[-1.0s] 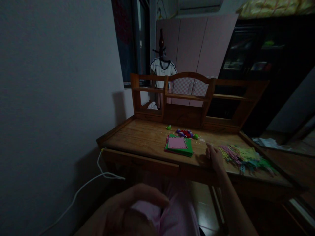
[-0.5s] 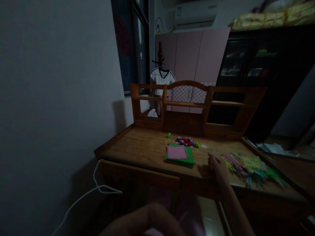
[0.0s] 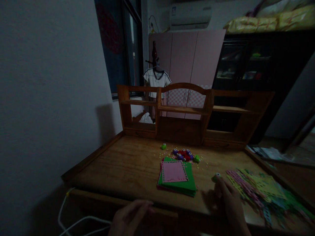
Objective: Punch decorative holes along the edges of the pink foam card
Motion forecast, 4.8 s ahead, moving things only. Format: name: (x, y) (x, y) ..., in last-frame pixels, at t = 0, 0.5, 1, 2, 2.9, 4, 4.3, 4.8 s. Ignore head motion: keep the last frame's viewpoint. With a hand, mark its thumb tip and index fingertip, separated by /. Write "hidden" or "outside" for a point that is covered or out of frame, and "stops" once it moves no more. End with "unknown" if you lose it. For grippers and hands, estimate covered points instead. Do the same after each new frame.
left hand: (150, 195)/(153, 198) (166, 173)/(167, 171) (164, 178)/(168, 171) (164, 177)/(168, 171) (164, 179)/(168, 171) (166, 183)/(168, 172) (166, 182)/(168, 173) (165, 182)/(170, 173)
right hand: (217, 179)/(215, 187) (170, 178)/(168, 174) (164, 182)/(164, 182) (163, 183)/(163, 182) (166, 184)/(166, 186) (168, 185)/(169, 186) (174, 191)/(170, 181) (173, 186)/(174, 187)

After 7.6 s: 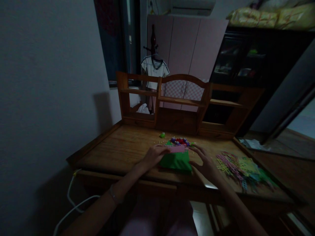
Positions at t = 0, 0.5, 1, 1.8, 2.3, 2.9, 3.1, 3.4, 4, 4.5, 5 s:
pink foam card: (176, 149) (174, 148) (172, 155) (172, 155) (172, 156) (171, 157) (172, 156) (172, 156) (172, 156) stops
left hand: (168, 154)/(171, 152) (164, 152)/(168, 149) (170, 166)/(170, 164) (170, 162)/(168, 161) (169, 162)/(168, 162) (166, 169)/(174, 166) (163, 170)/(172, 166) (158, 170)/(168, 165) (159, 169)/(165, 160) (174, 165)/(168, 161) unknown
right hand: (193, 160)/(191, 149) (187, 152)/(182, 150) (177, 165)/(174, 165) (177, 163)/(178, 163) (176, 163)/(177, 162) (176, 163)/(177, 162) (176, 163)/(177, 162) (176, 163)/(178, 162) (176, 163)/(176, 163) (175, 163)/(175, 163) (181, 165)/(181, 162)

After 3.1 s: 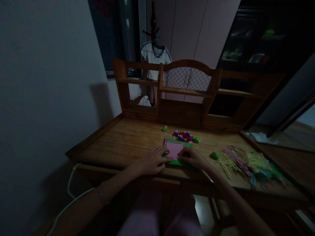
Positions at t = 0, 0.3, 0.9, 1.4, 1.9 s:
left hand: (165, 165)/(175, 161) (160, 165)/(171, 160) (161, 164)/(168, 155) (177, 160)/(171, 156) unknown

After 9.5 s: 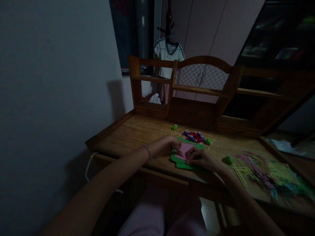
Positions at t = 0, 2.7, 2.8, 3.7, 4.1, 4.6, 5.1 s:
pink foam card: (184, 151) hidden (186, 152) (187, 145) (190, 154) (188, 150) (188, 151)
perforated pink strip: (188, 159) hidden (275, 162) hidden hidden hidden hidden

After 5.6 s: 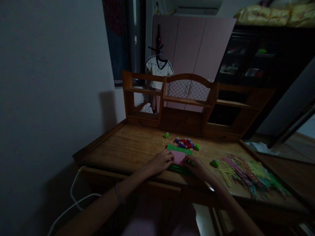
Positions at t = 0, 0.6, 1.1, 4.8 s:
right hand: (185, 164)/(184, 164) (181, 164)/(184, 165) (179, 164)/(183, 165) (188, 178)/(184, 167)

